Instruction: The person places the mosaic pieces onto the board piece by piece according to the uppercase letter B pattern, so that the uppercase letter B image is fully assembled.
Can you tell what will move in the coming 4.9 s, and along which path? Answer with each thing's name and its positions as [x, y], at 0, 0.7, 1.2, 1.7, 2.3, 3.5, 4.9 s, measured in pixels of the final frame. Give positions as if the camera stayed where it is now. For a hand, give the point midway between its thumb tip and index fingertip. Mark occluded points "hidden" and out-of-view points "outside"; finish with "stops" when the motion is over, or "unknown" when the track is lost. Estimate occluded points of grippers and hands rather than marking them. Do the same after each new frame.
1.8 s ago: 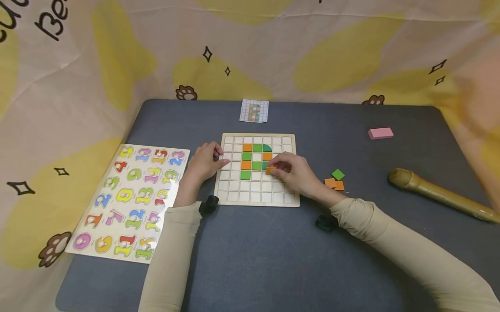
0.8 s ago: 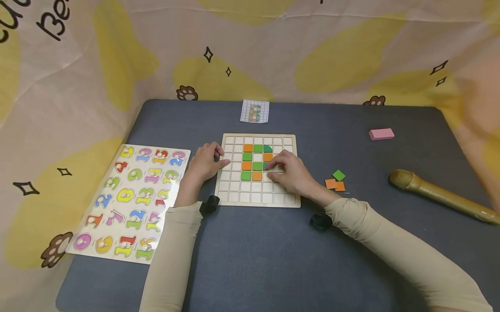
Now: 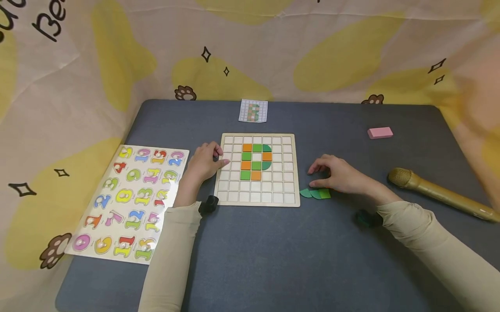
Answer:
teal quarter-circle tile: [305, 192] [300, 181] [278, 177] [268, 173] stops
orange square tile: [329, 183] [329, 183] [329, 183] [329, 183] [329, 183] [331, 188] [249, 185]
right hand: [306, 182] [292, 184] [276, 177] [266, 173] [272, 176] [323, 192] [246, 183]

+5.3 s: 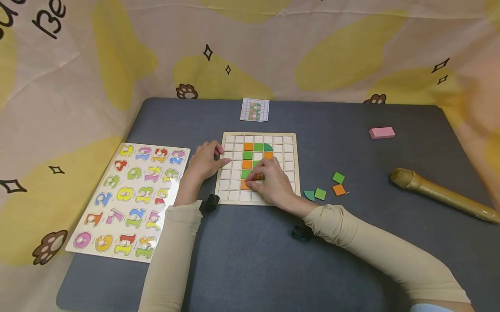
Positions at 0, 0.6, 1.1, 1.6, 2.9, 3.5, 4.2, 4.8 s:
green square tile: [339, 178] [339, 178] [336, 176] [333, 174] [268, 185] stops
right hand: [244, 183] [283, 172] [326, 172] [327, 175] [264, 183] [265, 187] [316, 192] [330, 191]

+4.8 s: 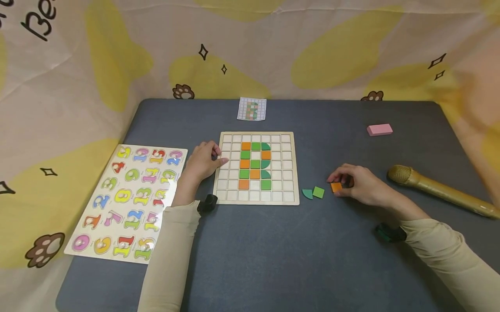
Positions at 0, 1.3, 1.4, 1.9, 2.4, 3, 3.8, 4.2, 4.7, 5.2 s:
orange square tile: [336, 186] [257, 192] [256, 194] stops
teal quarter-circle tile: [308, 193] [308, 193] [308, 193] [308, 193] [308, 193] [307, 188] [273, 196] [265, 195] stops
right hand: [328, 189] [251, 196] [248, 197] [255, 196] [297, 190] [300, 191] [268, 194] [263, 195] [271, 187] [313, 193]

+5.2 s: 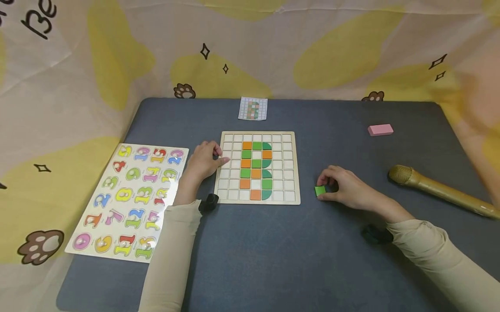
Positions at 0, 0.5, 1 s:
green square tile: [320, 191] [292, 188] [257, 194]
right hand: [314, 193] [287, 190] [254, 196]

